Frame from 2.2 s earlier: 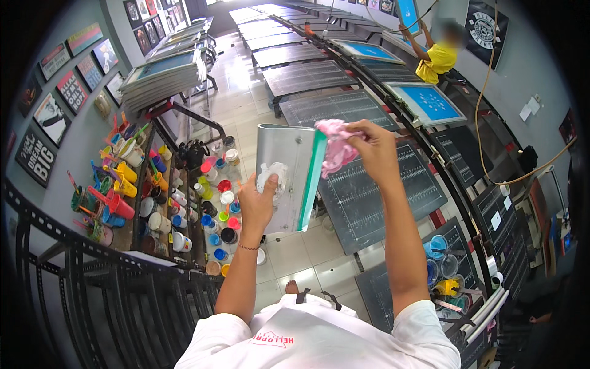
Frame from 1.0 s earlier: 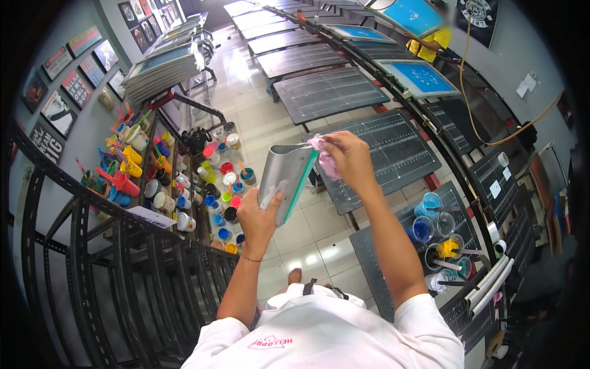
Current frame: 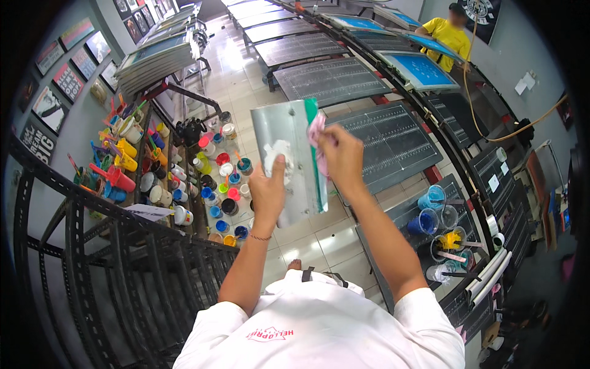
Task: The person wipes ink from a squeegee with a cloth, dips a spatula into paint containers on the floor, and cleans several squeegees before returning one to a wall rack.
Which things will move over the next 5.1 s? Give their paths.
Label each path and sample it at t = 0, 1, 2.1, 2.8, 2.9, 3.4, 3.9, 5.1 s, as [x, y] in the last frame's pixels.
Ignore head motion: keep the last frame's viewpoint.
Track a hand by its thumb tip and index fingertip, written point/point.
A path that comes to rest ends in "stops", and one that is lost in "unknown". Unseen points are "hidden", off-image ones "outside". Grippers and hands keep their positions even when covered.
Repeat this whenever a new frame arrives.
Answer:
metal squeegee with green blade: [289, 161] [295, 161] [273, 137] [291, 172] [301, 176] [299, 167] [285, 156] [302, 182]
ink-stained pink cloth: [318, 140] [352, 159] [318, 185] [351, 165] [350, 165] [339, 178] [335, 196] [345, 202]
left hand: [283, 157]/[278, 160] [286, 156]/[280, 161] [261, 132]/[261, 137] [266, 163]/[280, 167] [279, 163]/[292, 169] [276, 155]/[292, 158] [258, 148]/[271, 148] [280, 175]/[298, 172]
right hand: [319, 137]/[323, 138] [338, 129]/[342, 123] [319, 165]/[315, 156] [371, 145]/[372, 134] [369, 151]/[369, 140] [345, 197]/[345, 173] [338, 192]/[335, 181] [346, 190]/[344, 180]

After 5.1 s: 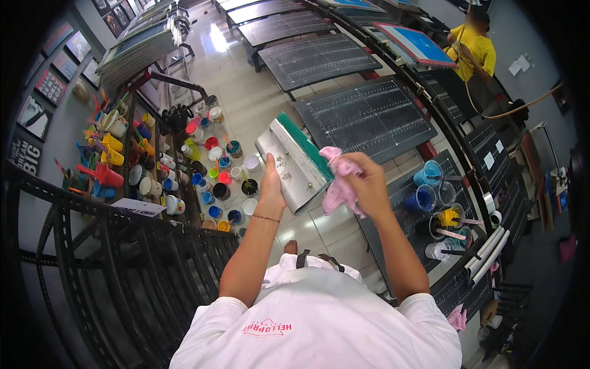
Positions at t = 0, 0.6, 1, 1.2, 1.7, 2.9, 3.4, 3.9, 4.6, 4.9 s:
metal squeegee with green blade: [294, 162] [284, 148] [318, 164] [319, 170] [293, 179] [298, 134] [290, 133] [275, 130] [251, 119] [288, 131]
ink-stained pink cloth: [340, 181] [334, 181] [340, 106] [362, 98] [351, 145] [345, 138] [330, 165] [324, 177] [350, 150] [322, 134]
left hand: [271, 156]/[290, 152] [259, 140]/[277, 143] [296, 152]/[304, 158] [295, 145]/[312, 158] [285, 167]/[324, 176] [285, 138]/[288, 142] [275, 137]/[280, 140] [261, 134]/[272, 138] [238, 126]/[243, 124] [277, 139]/[280, 141]
right hand: [341, 168]/[339, 158] [338, 182]/[332, 172] [342, 113]/[340, 99] [365, 78]/[363, 70] [349, 133]/[336, 121] [347, 143]/[356, 130] [338, 178]/[335, 164] [333, 184]/[329, 170] [355, 147]/[352, 129] [330, 133]/[323, 119]

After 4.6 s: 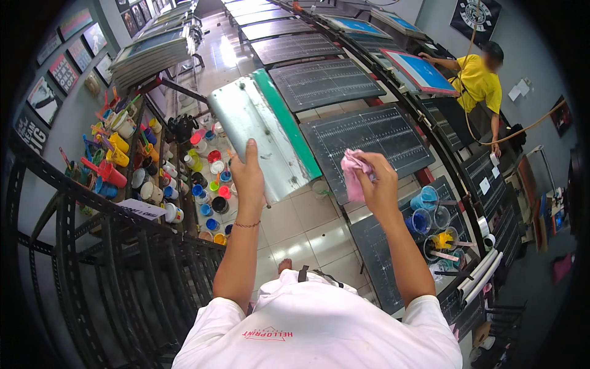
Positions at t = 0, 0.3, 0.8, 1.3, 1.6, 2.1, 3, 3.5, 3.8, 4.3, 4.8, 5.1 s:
metal squeegee with green blade: [264, 135] [298, 150] [305, 165] [298, 168] [300, 178] [298, 175] [308, 160] [277, 151] [307, 173] [305, 199] [299, 176] [289, 146]
ink-stained pink cloth: [355, 172] [330, 155] [333, 143] [349, 143] [343, 165] [334, 157] [333, 137] [340, 207] [334, 191] [364, 157] [325, 168] [314, 194]
left hand: [251, 140]/[255, 138] [287, 156]/[289, 158] [295, 173]/[295, 175] [284, 191]/[272, 186] [286, 200]/[274, 196] [280, 200]/[272, 188] [298, 165]/[298, 164] [259, 150]/[277, 147] [297, 167]/[313, 177] [300, 210]/[318, 220] [292, 175]/[307, 189] [273, 142]/[288, 149]
right hand: [360, 168]/[358, 152] [337, 154]/[332, 141] [340, 143]/[336, 130] [355, 131]/[352, 118] [357, 148]/[350, 136] [344, 143]/[338, 131] [342, 147]/[339, 133] [348, 203]/[346, 190] [343, 192]/[338, 176] [373, 136]/[368, 126] [334, 151]/[325, 137] [325, 171]/[315, 157]

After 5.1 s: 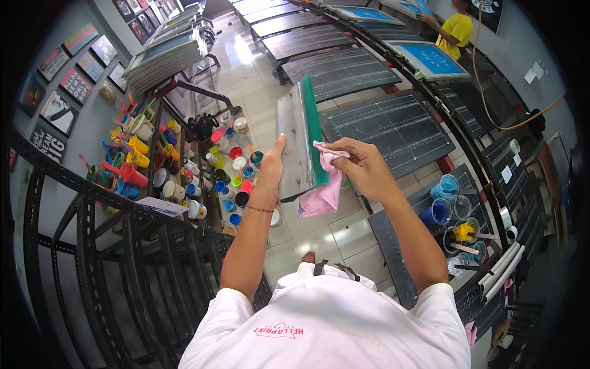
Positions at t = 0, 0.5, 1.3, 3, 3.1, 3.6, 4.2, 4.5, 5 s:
metal squeegee with green blade: [301, 138] [276, 142] [363, 146] [419, 122] [432, 139] [501, 290] [499, 265] [497, 263] [508, 275]
ink-stained pink cloth: [324, 184] [359, 201] [429, 203] [521, 280] [526, 305] outside hidden hidden hidden
left hand: [283, 135]/[300, 141] [279, 151]/[295, 155] [362, 154]/[349, 145] [422, 121]/[428, 123] [440, 141]/[444, 142] [510, 293]/[505, 282] [509, 274]/[505, 265] [507, 275]/[506, 263] [513, 303]/[515, 295]
right hand: [333, 161]/[323, 148] [385, 184]/[378, 172] [433, 201]/[435, 188] [490, 303]/[505, 293] [486, 325]/[500, 316] outside outside outside outside

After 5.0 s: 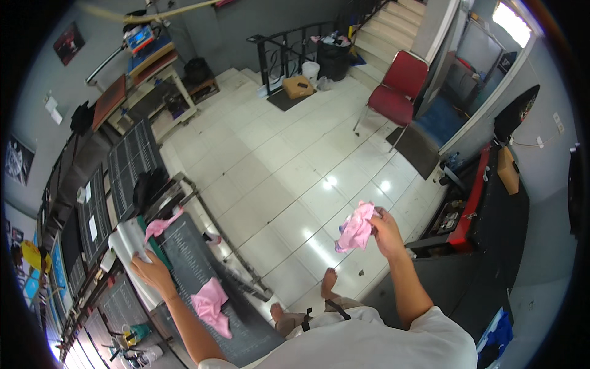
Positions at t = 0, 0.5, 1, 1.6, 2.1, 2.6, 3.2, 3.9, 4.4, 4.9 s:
ink-stained pink cloth: [357, 228] [408, 140] [380, 77] [339, 11] [331, 14] hidden hidden hidden hidden hidden
clean pink cloth: [212, 305] [212, 305] [212, 305] [212, 305] [212, 305] [212, 305] [212, 305] [248, 336] outside outside
left hand: [146, 250]/[137, 253] [274, 186]/[270, 189] [329, 98]/[325, 103] [301, 164]/[304, 167] [305, 105]/[307, 111] [400, 203]/[400, 202] [372, 214]/[372, 211] [266, 366]/[258, 353] outside outside
right hand: [368, 215]/[366, 210] [411, 161]/[405, 160] [393, 108]/[390, 110] [347, 31]/[346, 32] [303, 50]/[295, 56] [265, 85]/[268, 101] [222, 283]/[200, 286] [267, 338]/[269, 347] outside outside

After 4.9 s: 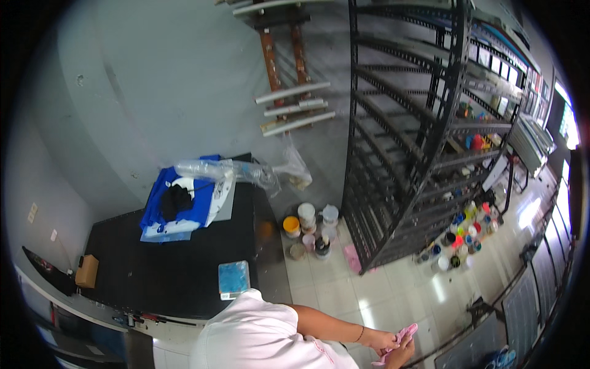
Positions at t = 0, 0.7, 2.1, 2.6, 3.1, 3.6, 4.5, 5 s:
clean pink cloth: [402, 338] [469, 302] [413, 247] [407, 260] [437, 263] [485, 269] [454, 267] [426, 262]
left hand: [398, 346]/[397, 351] [466, 302]/[467, 305] [285, 20]/[290, 29] [286, 13]/[288, 18] [307, 77]/[318, 72] [450, 279]/[444, 291] [309, 51]/[310, 53] [274, 16]/[276, 22]
right hand: [401, 338]/[407, 332] [463, 309]/[463, 307] [417, 261]/[420, 254] [411, 271]/[409, 273] [422, 275]/[417, 282] [453, 283]/[453, 285] [452, 270]/[449, 271] [427, 272]/[428, 275]

